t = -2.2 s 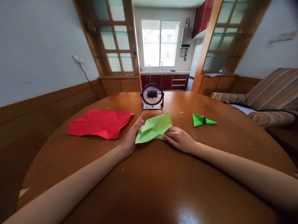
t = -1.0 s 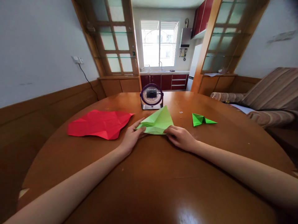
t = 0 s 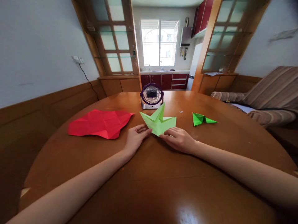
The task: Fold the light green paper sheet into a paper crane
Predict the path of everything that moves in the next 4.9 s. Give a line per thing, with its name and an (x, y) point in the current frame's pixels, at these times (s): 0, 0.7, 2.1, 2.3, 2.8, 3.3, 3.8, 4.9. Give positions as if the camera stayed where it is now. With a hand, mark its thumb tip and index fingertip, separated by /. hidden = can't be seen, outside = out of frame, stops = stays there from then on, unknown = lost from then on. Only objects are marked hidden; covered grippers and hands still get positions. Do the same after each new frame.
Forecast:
light green paper sheet: (158, 123) (157, 126) (157, 128) (159, 129) (159, 130) (162, 134) (161, 138) (162, 147)
left hand: (153, 130)/(152, 126) (151, 126)/(150, 124) (152, 130)/(149, 129) (154, 133)/(153, 131) (151, 128)/(150, 126) (149, 128)/(147, 126) (149, 128)/(146, 125) (159, 131)/(161, 129)
right hand: (165, 139)/(161, 138) (162, 146)/(158, 146) (167, 136)/(161, 129) (168, 136)/(162, 130) (168, 142)/(163, 129) (178, 116)/(176, 111) (168, 132)/(164, 123) (165, 133)/(166, 129)

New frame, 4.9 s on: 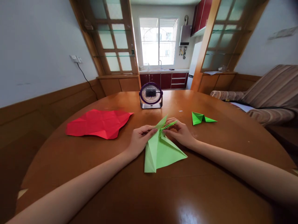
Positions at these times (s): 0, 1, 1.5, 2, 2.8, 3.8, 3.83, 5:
light green paper sheet: (161, 147) (168, 149) (170, 150) (169, 142) (156, 136) (159, 137) (159, 137) (156, 141)
left hand: (158, 131)/(160, 129) (155, 146)/(159, 139) (155, 152)/(161, 140) (158, 135)/(156, 136) (147, 122)/(150, 125) (154, 144)/(156, 122) (152, 141)/(155, 123) (144, 135)/(151, 121)
right hand: (164, 132)/(165, 128) (166, 129)/(167, 128) (167, 128)/(168, 128) (165, 127)/(166, 127) (168, 125)/(167, 124) (169, 135)/(165, 137) (169, 135)/(165, 136) (165, 140)/(163, 142)

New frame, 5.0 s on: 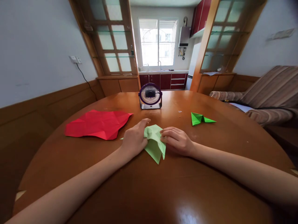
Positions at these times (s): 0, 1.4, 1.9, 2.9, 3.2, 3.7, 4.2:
light green paper sheet: (155, 141) (157, 129) (155, 130) (154, 145) (154, 143) (156, 134) (159, 138)
left hand: (144, 135)/(150, 122) (153, 144)/(159, 143) (154, 145)/(155, 143) (147, 131)/(151, 131) (147, 131)/(151, 132) (145, 132)/(154, 119) (146, 121)/(153, 121)
right hand: (164, 141)/(162, 142) (166, 123)/(170, 124) (165, 127)/(166, 126) (164, 141)/(162, 144) (163, 142)/(161, 144) (166, 134)/(163, 137) (167, 129)/(165, 128)

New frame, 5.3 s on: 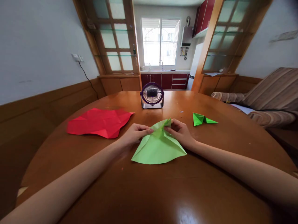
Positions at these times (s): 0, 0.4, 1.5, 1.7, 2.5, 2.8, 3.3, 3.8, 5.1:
light green paper sheet: (158, 146) (157, 141) (155, 139) (156, 139) (157, 139) (158, 137) (160, 142) (161, 144) (161, 141)
left hand: (156, 130)/(156, 133) (158, 131)/(155, 136) (152, 127)/(154, 129) (151, 127)/(153, 129) (151, 138)/(155, 132) (151, 137)/(151, 137) (163, 136)/(159, 133) (165, 125)/(163, 128) (162, 133)/(160, 128)

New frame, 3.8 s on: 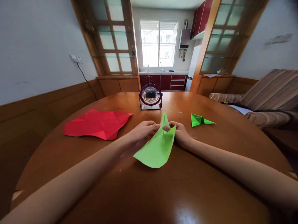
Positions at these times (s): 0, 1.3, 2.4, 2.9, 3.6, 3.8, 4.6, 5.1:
light green paper sheet: (159, 145) (159, 142) (168, 143) (170, 137) (167, 118) (165, 115) (163, 141) (165, 132)
left hand: (162, 126)/(160, 130) (160, 135)/(158, 130) (162, 130)/(159, 128) (160, 142)/(161, 135) (156, 123)/(156, 124) (154, 121)/(153, 122) (150, 118)/(154, 121) (153, 144)/(157, 118)
right hand: (164, 128)/(165, 128) (164, 129)/(165, 128) (165, 127)/(169, 125) (167, 125)/(170, 125) (171, 124)/(169, 120) (174, 125)/(173, 120) (170, 127)/(169, 126) (172, 124)/(175, 120)

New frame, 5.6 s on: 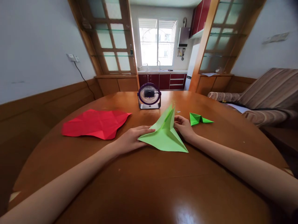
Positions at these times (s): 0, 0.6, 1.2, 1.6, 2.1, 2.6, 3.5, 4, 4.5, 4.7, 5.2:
light green paper sheet: (164, 133) (164, 132) (165, 132) (164, 130) (161, 128) (161, 125) (154, 122) (155, 121) (155, 124) stops
left hand: (150, 144)/(157, 132) (152, 140)/(154, 128) (154, 143)/(158, 141) (155, 137)/(154, 138) (153, 137)/(153, 131) (151, 133)/(152, 134) (147, 131)/(142, 121) (149, 131)/(148, 127) (150, 134)/(148, 130) (150, 134)/(148, 129) (148, 133)/(146, 124)
right hand: (171, 124)/(172, 121) (170, 124)/(173, 122) (170, 124)/(172, 123) (169, 124)/(171, 123) (168, 123)/(169, 122) (168, 124)/(168, 123) (164, 134)/(162, 118) (166, 127)/(164, 123) (166, 127)/(166, 129) (166, 127)/(166, 129) (163, 137)/(159, 128)

